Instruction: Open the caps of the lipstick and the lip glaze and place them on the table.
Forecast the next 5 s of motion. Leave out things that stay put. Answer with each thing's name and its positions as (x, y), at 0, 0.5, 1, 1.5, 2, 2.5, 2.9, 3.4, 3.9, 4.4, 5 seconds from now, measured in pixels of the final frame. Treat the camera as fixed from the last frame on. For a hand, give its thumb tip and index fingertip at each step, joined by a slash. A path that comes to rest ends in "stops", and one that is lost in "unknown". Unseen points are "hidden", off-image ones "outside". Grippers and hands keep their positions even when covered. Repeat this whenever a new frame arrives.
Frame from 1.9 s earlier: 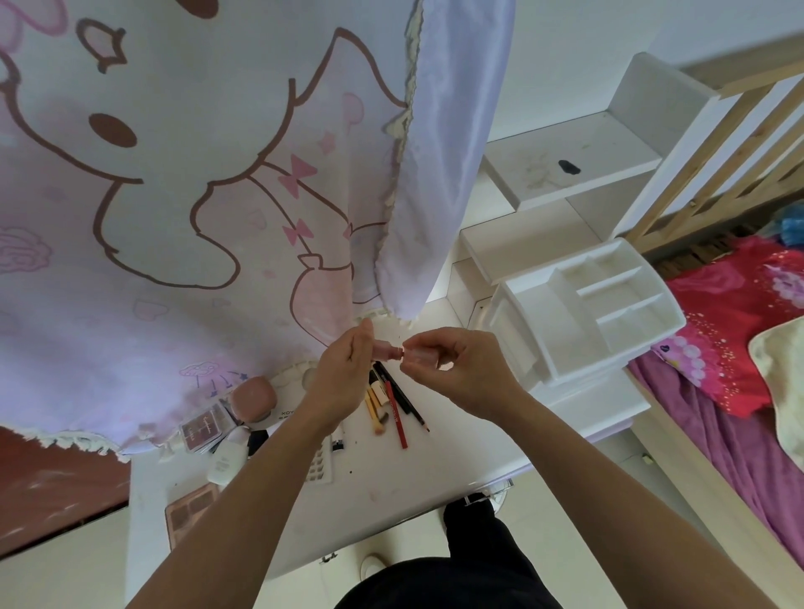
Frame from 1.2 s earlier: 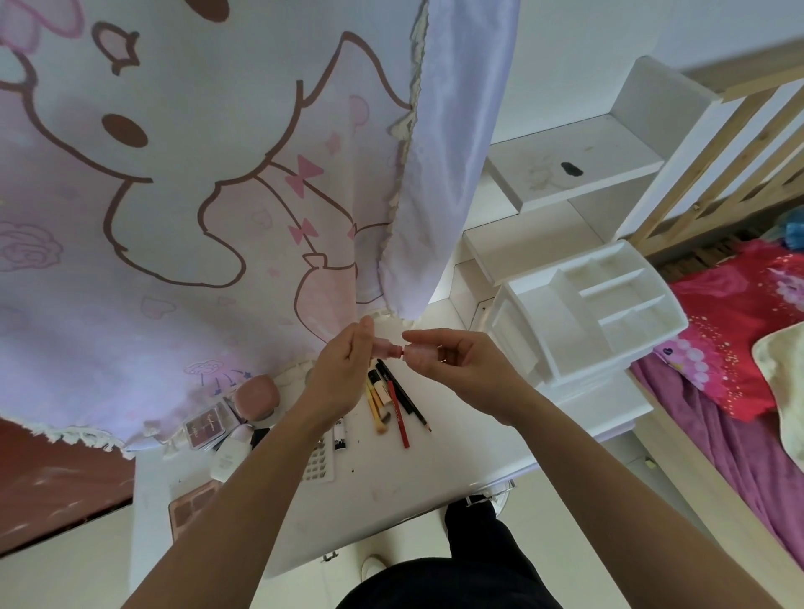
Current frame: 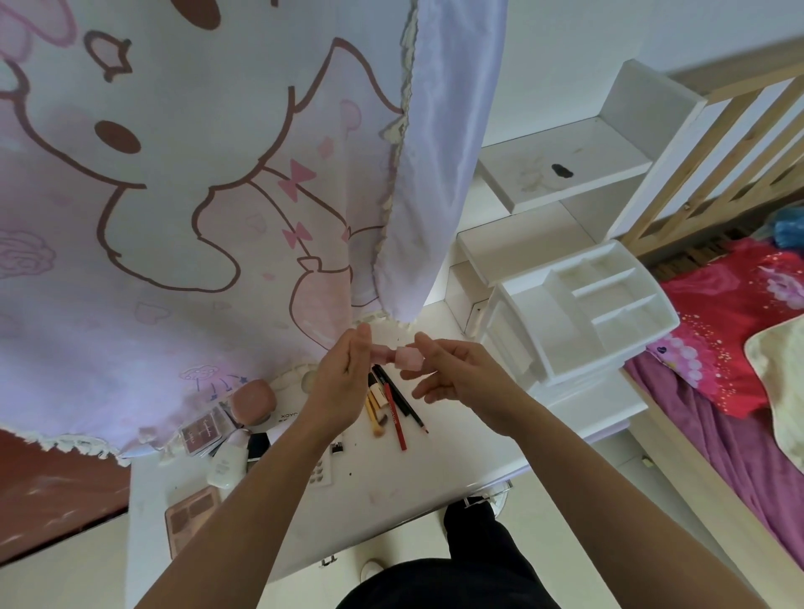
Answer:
pink lip glaze tube: (379, 354) (382, 350) (384, 348) (384, 346) (380, 345) (385, 346) (358, 333) (389, 365) (410, 353) (423, 353) (418, 353)
pink cap with applicator wand: (410, 359) (409, 359) (412, 354) (414, 353) (409, 352) (422, 355) (440, 348) (452, 356) (447, 350) stops
left hand: (365, 324)/(392, 351) (367, 318)/(393, 346) (370, 318)/(394, 343) (372, 315)/(394, 340) (366, 315)/(389, 342) (372, 313)/(396, 340) (338, 302)/(370, 326) (391, 367)/(400, 362) (414, 350)/(408, 357) (427, 356)/(419, 353) (421, 361)/(418, 352)
right hand: (412, 344)/(400, 356) (394, 361)/(396, 346) (402, 348)/(399, 338) (406, 338)/(397, 350) (405, 344)/(398, 348) (416, 328)/(402, 349) (430, 360)/(429, 336) (446, 357)/(450, 351) (445, 349)/(447, 348) (445, 364)/(455, 347) (448, 381)/(461, 363)

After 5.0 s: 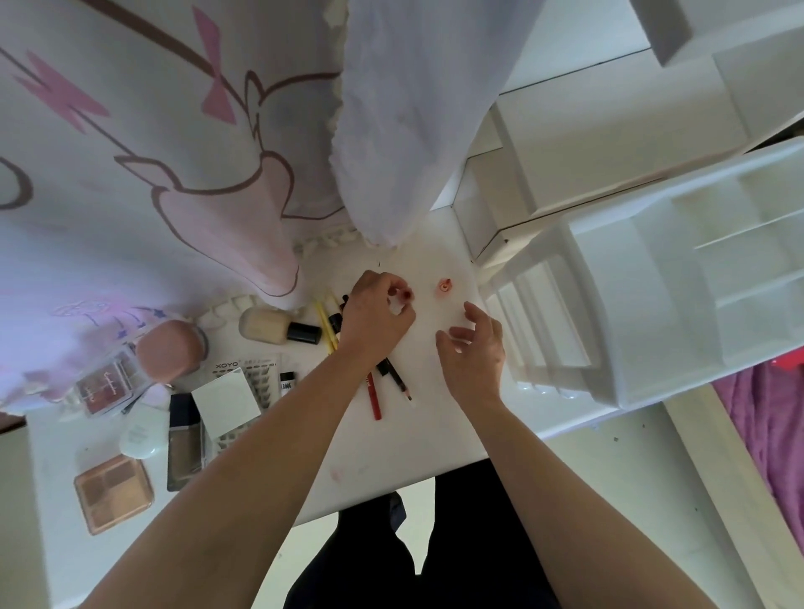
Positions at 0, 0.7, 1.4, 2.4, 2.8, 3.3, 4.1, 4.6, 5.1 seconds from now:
cream lip product tube: (343, 350) (343, 350) (343, 350) (298, 424) (314, 441) (317, 447) (273, 460) (282, 463) (285, 474)
black cap with applicator wand: (335, 323) (335, 323) (335, 323) (337, 395) (339, 454) (354, 444) (317, 483) (311, 502) (318, 517)
left hand: (409, 304)/(405, 290) (369, 314)/(361, 288) (302, 428)/(303, 396) (281, 409)/(299, 392) (284, 424)/(305, 433) (291, 445)/(279, 476) (236, 414)/(242, 459) (242, 425)/(259, 458) (244, 429)/(253, 469)
right hand: (444, 333)/(465, 306) (435, 341)/(456, 309) (342, 352)/(348, 331) (323, 413)/(311, 421) (339, 438)/(316, 442) (369, 404)/(323, 407) (306, 453)/(324, 459) (298, 503)/(314, 447) (321, 503)/(306, 481)

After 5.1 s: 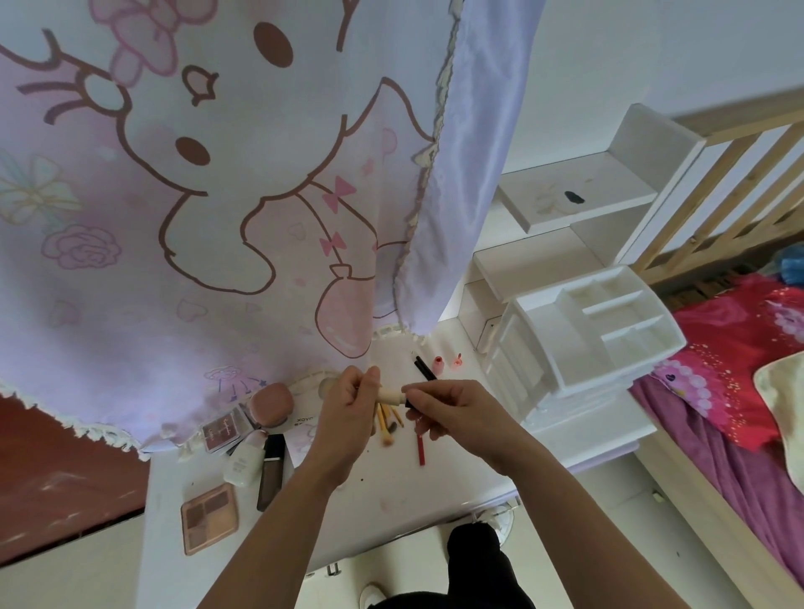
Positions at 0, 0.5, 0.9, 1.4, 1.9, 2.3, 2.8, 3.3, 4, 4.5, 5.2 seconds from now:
cream lip product tube: (389, 396) (385, 393) (370, 389) (384, 402) (403, 390) (442, 382) stops
black cap with applicator wand: (411, 401) (429, 401) (460, 410) (450, 387) (443, 392) (464, 386) (461, 375) stops
white lip product tube: hidden hidden hidden hidden hidden (353, 439) (353, 439) (353, 439) (372, 416) (346, 420) (407, 415)
black and white cap with applicator wand: (349, 428) (349, 428) (349, 428) (349, 428) (349, 428) (349, 428) (349, 428) (349, 428) (360, 423) (372, 417) (436, 417)
left hand: (375, 366)/(373, 395) (366, 364)/(365, 394) (355, 384)/(370, 396) (391, 412)/(388, 408) (410, 395)/(403, 388) (449, 387)/(446, 380) (439, 395)/(436, 380) (363, 451)/(349, 442) (367, 423)/(360, 405) (319, 402)/(329, 429) (384, 391)/(390, 415)
right hand: (412, 394)/(401, 395) (422, 400)/(418, 390) (454, 424)/(454, 402) (445, 393)/(448, 385) (438, 400)/(441, 391) (462, 392)/(464, 386) (458, 380)/(463, 375) (444, 423)/(452, 413) (383, 391)/(380, 415) (359, 431)/(366, 423) (426, 426)/(426, 403)

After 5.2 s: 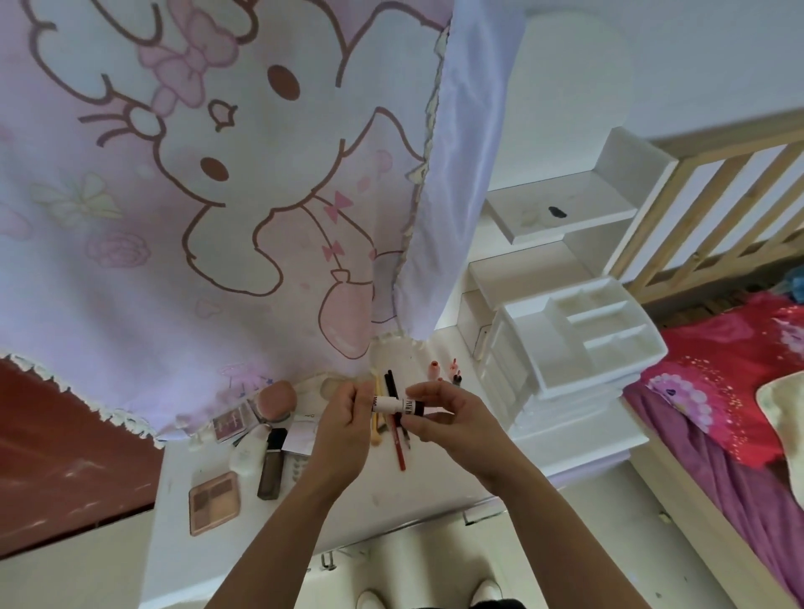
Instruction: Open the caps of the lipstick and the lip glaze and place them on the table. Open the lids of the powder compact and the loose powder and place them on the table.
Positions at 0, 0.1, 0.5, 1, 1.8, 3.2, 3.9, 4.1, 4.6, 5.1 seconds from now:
white lip product tube: (388, 406) (401, 401) (420, 388) (433, 357) (392, 353) (444, 400) stops
black and white cap with applicator wand: (415, 408) (424, 403) (446, 388) (459, 356) (462, 359) (464, 395) stops
left hand: (368, 382)/(373, 405) (383, 379)/(388, 401) (405, 364)/(408, 389) (413, 333)/(416, 364) (391, 366)/(402, 359) (448, 405)/(444, 397) (416, 422)/(416, 414) (380, 411)/(379, 405) (270, 444)/(269, 433) (269, 492)/(271, 473)
right hand: (402, 414)/(404, 394) (421, 394)/(416, 390) (452, 375)/(439, 374) (467, 355)/(457, 343) (451, 363)/(457, 348) (460, 402)/(464, 396) (467, 428)/(481, 412) (457, 416)/(469, 398) (360, 408)/(363, 385) (304, 460)/(308, 436)

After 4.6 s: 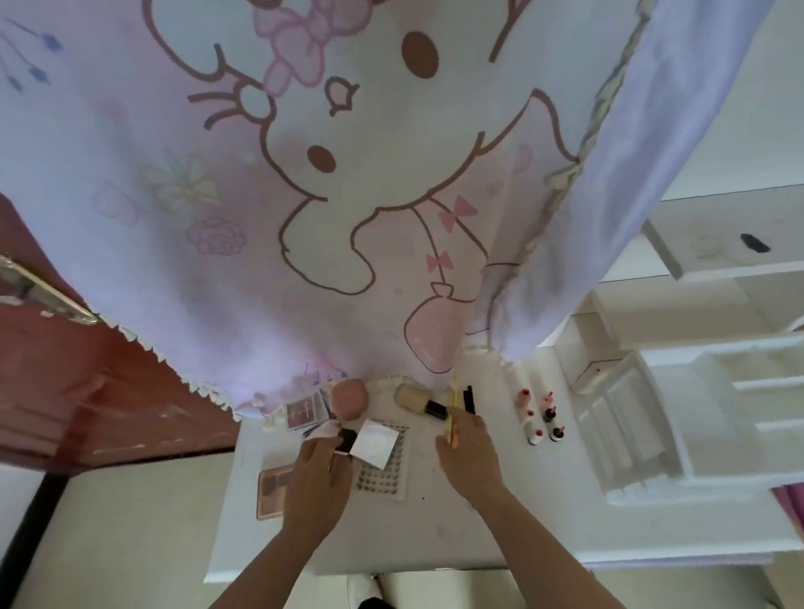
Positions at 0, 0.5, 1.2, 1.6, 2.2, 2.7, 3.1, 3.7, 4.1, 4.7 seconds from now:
square mirrored powder compact: (374, 443) (371, 440) (369, 424) (403, 425) (415, 430) (420, 466) (418, 458) (429, 463) (434, 470) (440, 465)
left hand: (344, 454)/(344, 441) (336, 495)/(339, 474) (377, 413)/(383, 412) (397, 423)/(400, 408) (402, 465)/(393, 412) (402, 433)/(425, 436) (408, 432)/(425, 434) (414, 440)/(428, 432) (419, 444)/(434, 436) (429, 438)/(446, 436)
right hand: (443, 433)/(448, 405) (373, 470)/(379, 444) (370, 447)/(377, 421) (413, 452)/(418, 416) (465, 435)/(452, 420) (465, 421)/(453, 418) (432, 437)/(447, 391) (448, 417)/(453, 395) (453, 423)/(470, 393) (462, 422)/(472, 414)

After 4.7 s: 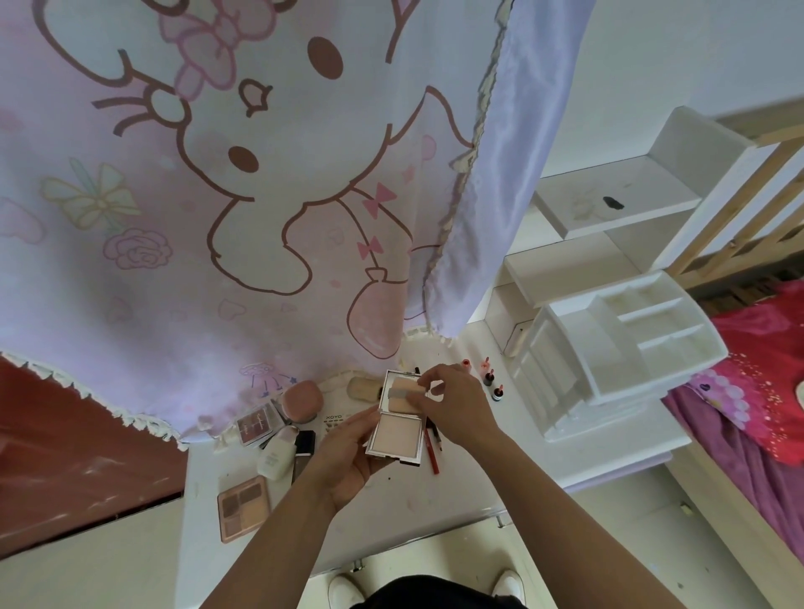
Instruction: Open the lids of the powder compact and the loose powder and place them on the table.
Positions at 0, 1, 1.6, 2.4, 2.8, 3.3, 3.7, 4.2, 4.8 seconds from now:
square mirrored powder compact: (397, 433) (388, 410) (392, 413) (522, 459) (527, 453) (520, 442) stops
left hand: (383, 412)/(399, 408) (376, 398)/(383, 404) (377, 397)/(392, 402) (506, 459)/(506, 452) (507, 451)/(503, 444) (428, 428)/(429, 435) (300, 453)/(301, 452) (268, 464)/(260, 458) (269, 458)/(260, 451)
right hand: (411, 392)/(419, 384) (412, 377)/(403, 355) (428, 387)/(400, 365) (546, 465)/(534, 438) (556, 462)/(539, 438) (503, 446)/(496, 435) (385, 433)/(380, 418) (317, 431)/(323, 409) (295, 410)/(312, 367)

